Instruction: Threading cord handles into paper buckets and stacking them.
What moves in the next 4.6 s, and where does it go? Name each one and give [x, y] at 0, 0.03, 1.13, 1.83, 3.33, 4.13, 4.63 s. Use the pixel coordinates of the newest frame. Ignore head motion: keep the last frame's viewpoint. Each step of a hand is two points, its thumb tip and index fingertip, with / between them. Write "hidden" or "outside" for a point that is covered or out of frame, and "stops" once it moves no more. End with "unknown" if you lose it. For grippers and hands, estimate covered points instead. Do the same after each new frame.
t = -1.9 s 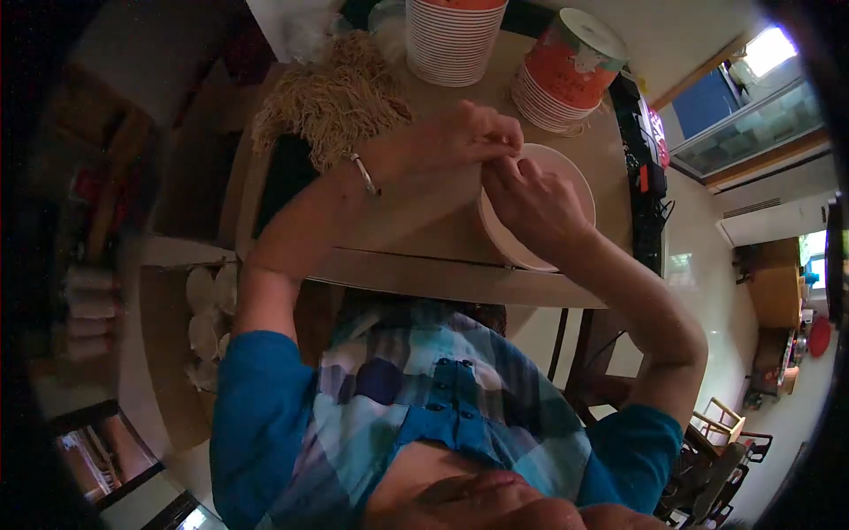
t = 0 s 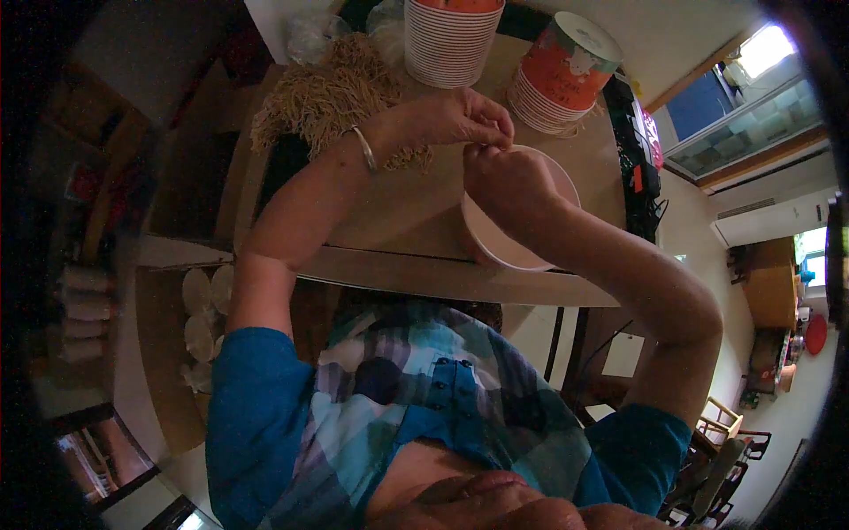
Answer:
tan cord handle: hidden hidden [531, 233] [527, 231] [483, 183] [484, 166] hidden
left hand: [504, 143]/[506, 150] [503, 143]/[505, 150] [487, 189]/[475, 175] [483, 189]/[479, 182] [474, 198]/[478, 188] [474, 168]/[475, 160] [477, 179]/[470, 173]
right hand: [493, 178]/[491, 166] [493, 178]/[491, 166] [496, 165]/[490, 178] [495, 167]/[487, 176] [496, 181]/[494, 183] [492, 169]/[491, 170] [490, 177]/[486, 170]

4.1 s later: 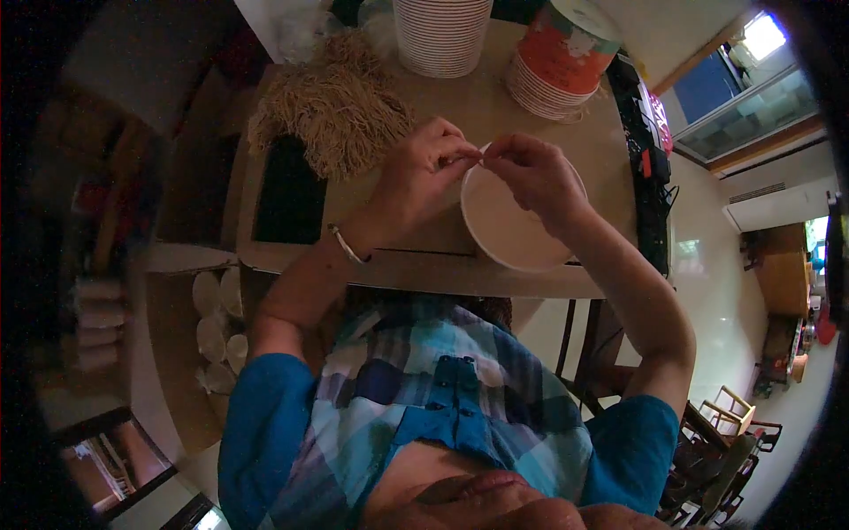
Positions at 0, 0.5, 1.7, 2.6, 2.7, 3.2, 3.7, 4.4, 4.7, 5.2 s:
left hand: [471, 160]/[472, 153] [474, 172]/[468, 166] [472, 167]/[478, 161] [480, 158]/[484, 156] [481, 159]/[483, 155] [480, 158]/[487, 148] [480, 153]/[491, 146] [486, 164]/[485, 150] stops

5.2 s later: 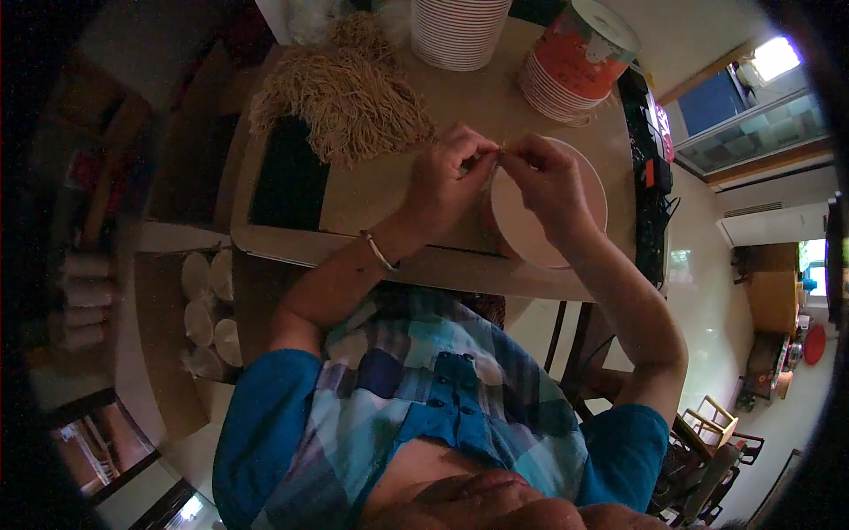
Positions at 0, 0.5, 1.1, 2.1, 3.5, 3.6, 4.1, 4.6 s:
left hand: [492, 156]/[491, 149] [494, 158]/[491, 149] [493, 153]/[494, 149] [491, 158]/[491, 154] [498, 153]/[500, 147] [500, 157]/[499, 149] [509, 159]/[508, 150] [510, 159]/[509, 156]
right hand: [506, 158]/[503, 159] [504, 160]/[503, 159] [511, 153]/[507, 158] [512, 153]/[504, 160] [516, 152]/[515, 148] [518, 151]/[517, 146] stops

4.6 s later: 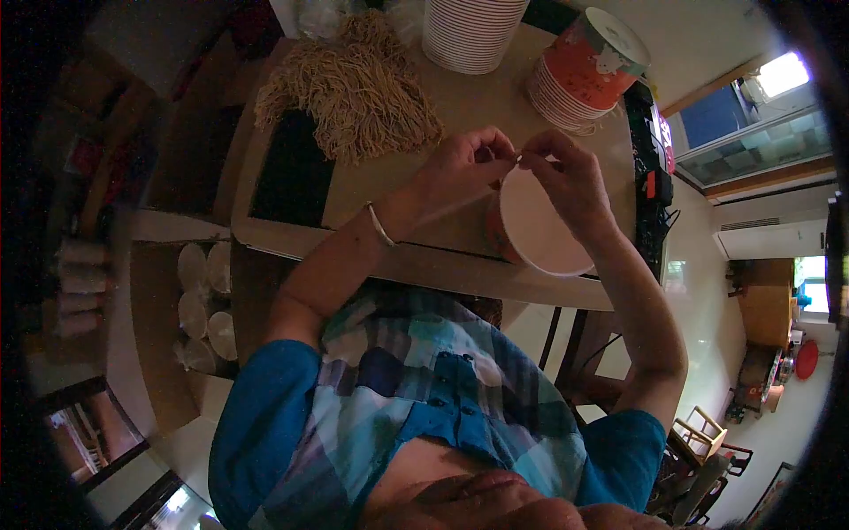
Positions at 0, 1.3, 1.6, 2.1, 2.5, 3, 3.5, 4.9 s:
tan cord handle: [517, 159] [518, 158] [518, 157] [521, 160] [518, 159] [518, 160] [510, 163] [553, 146]
left hand: [515, 165]/[513, 162] [500, 174]/[498, 170] [500, 178]/[499, 173] [511, 162]/[513, 152] [508, 170]/[509, 160] [502, 170]/[499, 161] [504, 170]/[505, 156] [499, 168]/[502, 167]
right hand: [529, 160]/[527, 154] [535, 156]/[540, 148] [538, 161]/[539, 156] [531, 159]/[534, 157] [532, 155]/[533, 152] [537, 155]/[538, 153] [528, 159]/[529, 152] [583, 126]/[581, 117]

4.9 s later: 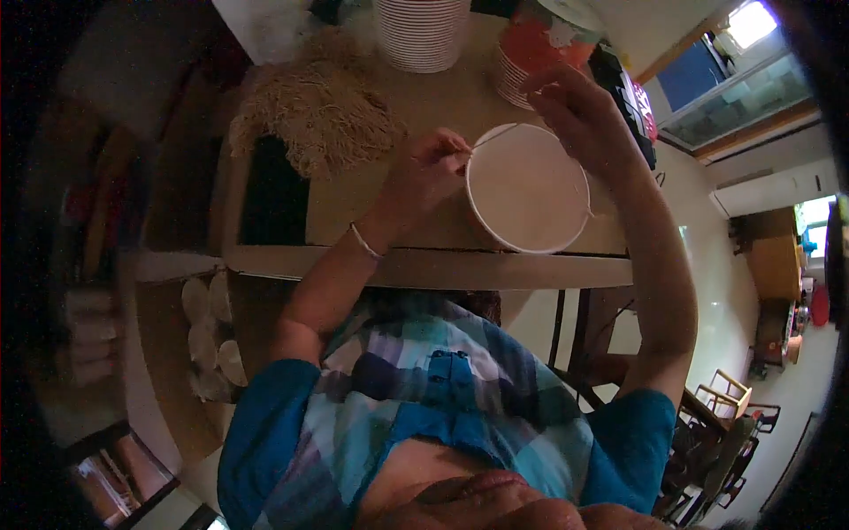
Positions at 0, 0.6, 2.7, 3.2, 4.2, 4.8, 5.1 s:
orange paper bucket with white inside: [527, 189] [529, 187] [540, 168] [568, 137] [654, 9] outside outside
tan cord handle: [512, 127] [525, 125] [599, 186] [627, 156] hidden hidden hidden
left hand: [465, 159]/[467, 158] [441, 123]/[444, 121] [490, 116]/[480, 124] [520, 81]/[505, 84] outside outside [504, 8]/[505, 2]
right hand: [536, 101]/[534, 93] [565, 112]/[555, 104] [605, 170]/[599, 180] [634, 138]/[629, 150] [694, 50]/[700, 53] [608, 39]/[615, 40] [593, 49]/[596, 47]

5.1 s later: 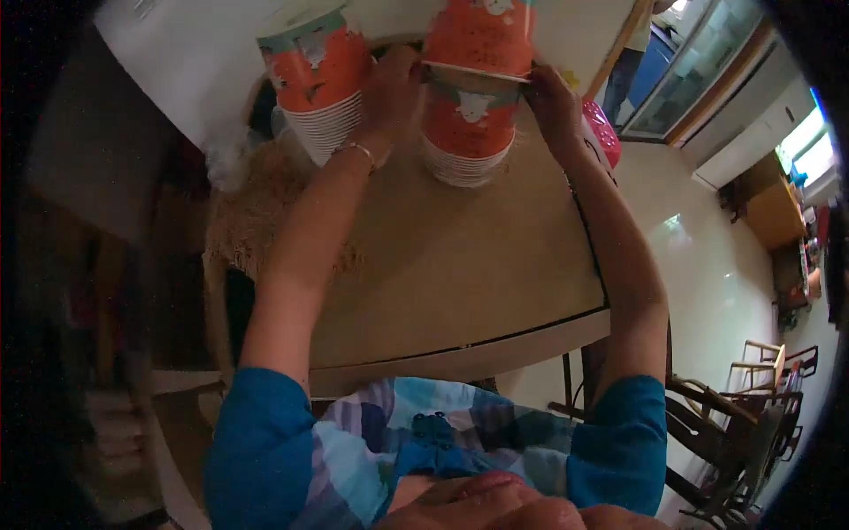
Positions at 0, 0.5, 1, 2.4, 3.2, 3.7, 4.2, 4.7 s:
orange paper bucket with white inside: [480, 33] [471, 56] [472, 56] [460, 81] [458, 88] [456, 91] [464, 85] [471, 88]
left hand: [418, 67]/[418, 59] [408, 89]/[409, 79] [410, 93]/[415, 83] [402, 114]/[408, 104] [401, 120]/[405, 112] [396, 127]/[399, 119] [410, 112]/[412, 102] [414, 114]/[412, 104]
right hand: [532, 82]/[534, 78] [520, 91]/[515, 91] [524, 92]/[517, 89] [507, 110]/[513, 117] [506, 117]/[510, 124] [508, 113]/[512, 125] [515, 110]/[516, 120] [518, 113]/[522, 124]

